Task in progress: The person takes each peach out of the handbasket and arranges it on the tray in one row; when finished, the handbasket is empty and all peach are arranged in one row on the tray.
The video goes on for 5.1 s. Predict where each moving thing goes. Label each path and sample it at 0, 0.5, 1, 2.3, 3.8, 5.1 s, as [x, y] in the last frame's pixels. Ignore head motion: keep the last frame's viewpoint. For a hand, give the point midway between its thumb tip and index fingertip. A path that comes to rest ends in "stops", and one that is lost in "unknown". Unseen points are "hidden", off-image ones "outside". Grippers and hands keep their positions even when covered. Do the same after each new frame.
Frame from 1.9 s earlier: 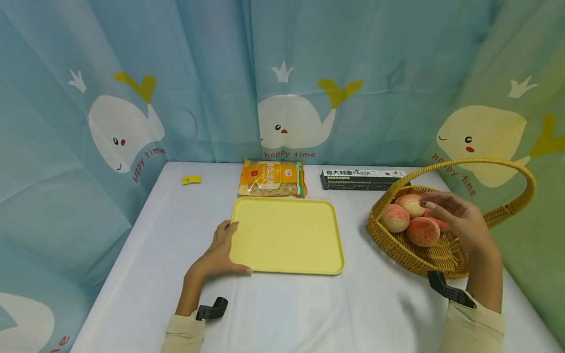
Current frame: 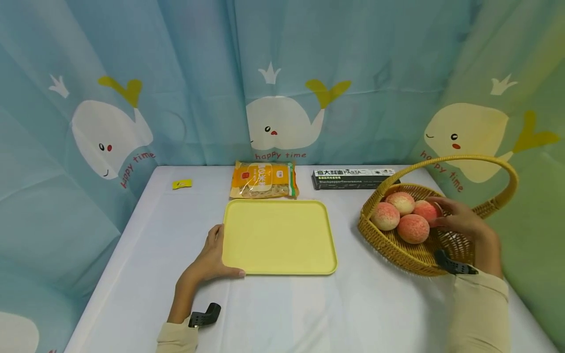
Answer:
pink peach: [426, 212] [425, 211] [425, 210] [428, 209] hidden [412, 222]

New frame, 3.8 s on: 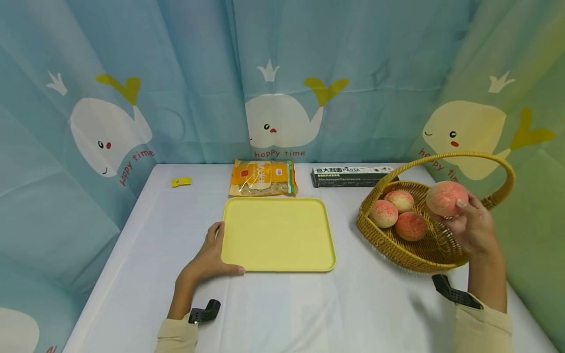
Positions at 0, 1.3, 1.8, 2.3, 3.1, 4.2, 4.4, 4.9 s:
pink peach: hidden [411, 219] [355, 222] [309, 209] [261, 210] [239, 210] stops

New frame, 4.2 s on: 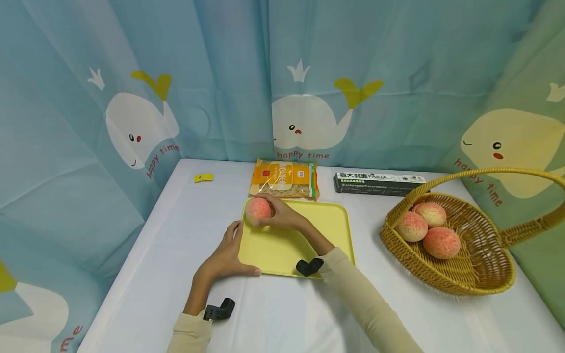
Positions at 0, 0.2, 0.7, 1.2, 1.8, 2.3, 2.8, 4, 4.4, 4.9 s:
right hand: [266, 209] [265, 209] [263, 210] [263, 210] [269, 207] [288, 204] [326, 207] [443, 212] [457, 205] [458, 205]

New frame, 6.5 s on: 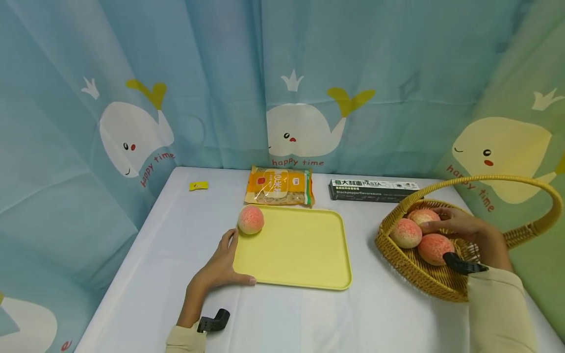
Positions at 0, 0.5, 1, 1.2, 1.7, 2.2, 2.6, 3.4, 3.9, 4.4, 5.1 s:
pink peach: [424, 220] [429, 220] [440, 218] [442, 216] [441, 216] [441, 220] [440, 224] [429, 239] [395, 240] [367, 232] [327, 225]
right hand: [436, 218] [439, 218] [449, 214] [450, 213] [453, 215] [451, 219] [448, 221] [431, 236] [396, 240] [373, 229] [333, 224]

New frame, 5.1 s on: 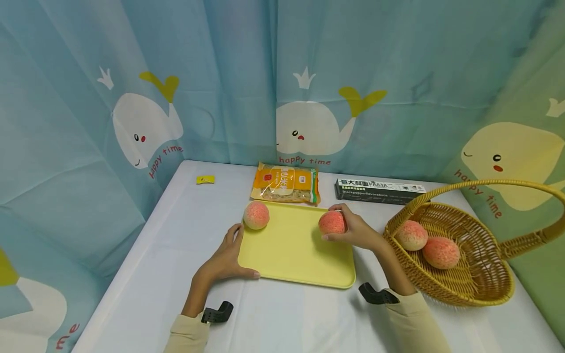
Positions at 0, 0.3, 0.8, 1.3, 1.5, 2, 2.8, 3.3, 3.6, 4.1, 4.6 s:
pink peach: [333, 224] [318, 222] [301, 219] [286, 217] [281, 217] stops
right hand: [338, 223] [324, 221] [307, 217] [292, 216] [288, 216] [287, 216] [288, 215] [288, 216] [287, 216] [291, 212] [304, 204]

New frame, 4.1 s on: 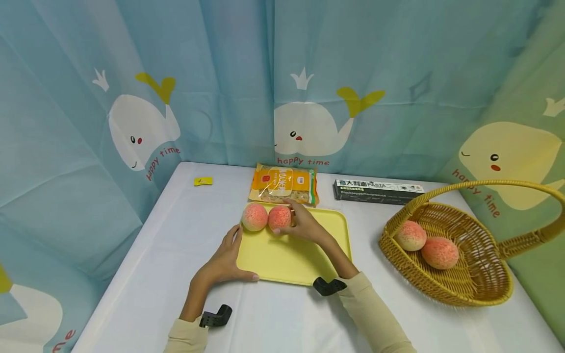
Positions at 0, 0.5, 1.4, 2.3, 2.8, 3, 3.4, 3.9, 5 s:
right hand: [290, 214] [303, 206] [349, 218] [429, 225] [446, 223] [451, 223] [455, 226] [450, 240] [446, 246]

